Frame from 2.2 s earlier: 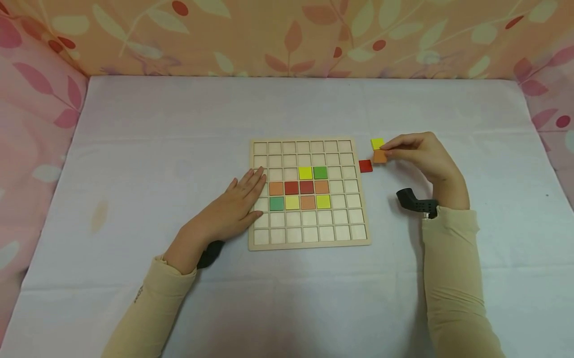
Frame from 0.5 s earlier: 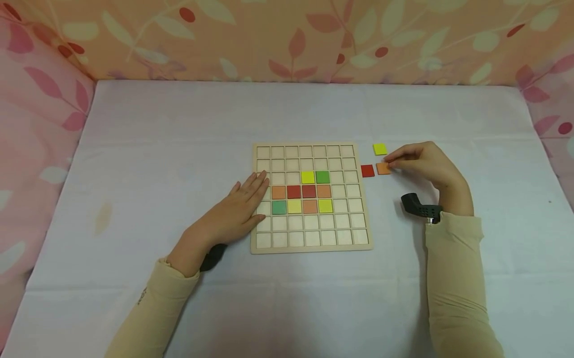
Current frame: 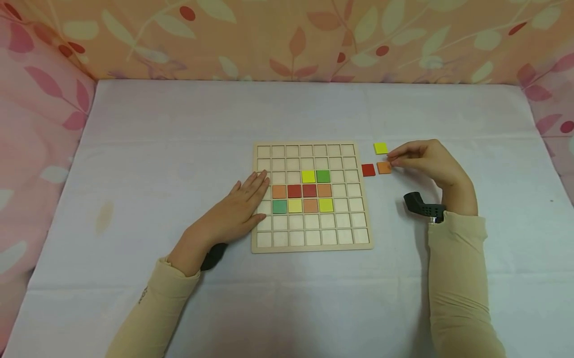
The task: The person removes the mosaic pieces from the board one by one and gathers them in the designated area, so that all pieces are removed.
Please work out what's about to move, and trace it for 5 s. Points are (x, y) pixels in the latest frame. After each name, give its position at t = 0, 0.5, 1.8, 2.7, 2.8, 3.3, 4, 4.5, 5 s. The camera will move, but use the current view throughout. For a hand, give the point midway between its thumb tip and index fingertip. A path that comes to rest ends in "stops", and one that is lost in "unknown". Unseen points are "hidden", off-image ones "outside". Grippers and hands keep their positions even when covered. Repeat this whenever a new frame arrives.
right hand: (391, 160) (386, 159) (345, 167) (323, 173) (319, 172) (311, 176) stops

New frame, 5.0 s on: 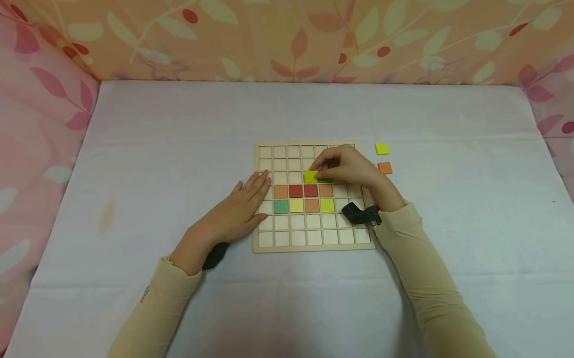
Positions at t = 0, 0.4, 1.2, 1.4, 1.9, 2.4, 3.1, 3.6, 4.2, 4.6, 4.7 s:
yellow square tile: (310, 176) (313, 174) (318, 173) (320, 175) (324, 176) (329, 174) (339, 169) (355, 163) (392, 157) (402, 164) (402, 164)
right hand: (313, 174) (315, 170) (321, 168) (323, 170) (327, 172) (332, 170) (343, 164) (359, 159) (396, 153) (405, 160) (406, 161)

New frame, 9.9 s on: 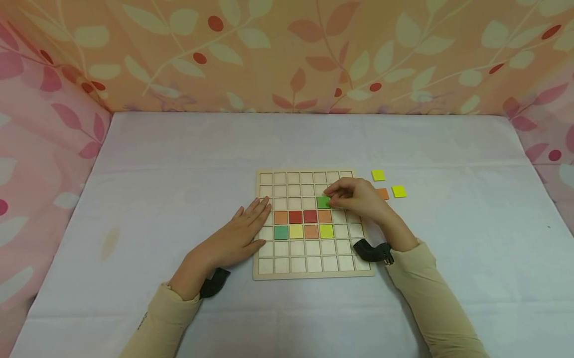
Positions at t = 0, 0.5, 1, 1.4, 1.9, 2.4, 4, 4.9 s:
green square tile: (323, 203) (323, 203) (323, 203) (323, 202) (323, 203) (326, 202) (352, 196) (363, 194)
right hand: (326, 199) (324, 202) (324, 202) (325, 200) (325, 200) (327, 199) (353, 192) (363, 189)

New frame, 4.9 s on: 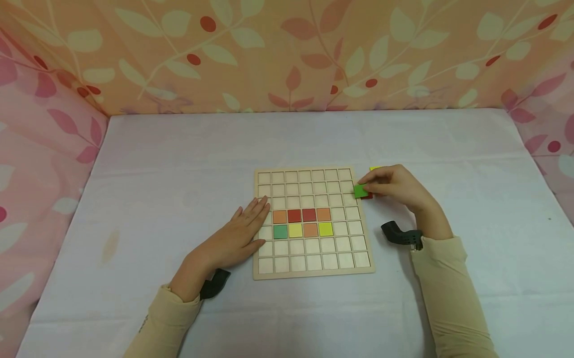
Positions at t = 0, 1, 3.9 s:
green square tile: (361, 191) (370, 188) (411, 184)
right hand: (361, 186) (371, 184) (416, 178)

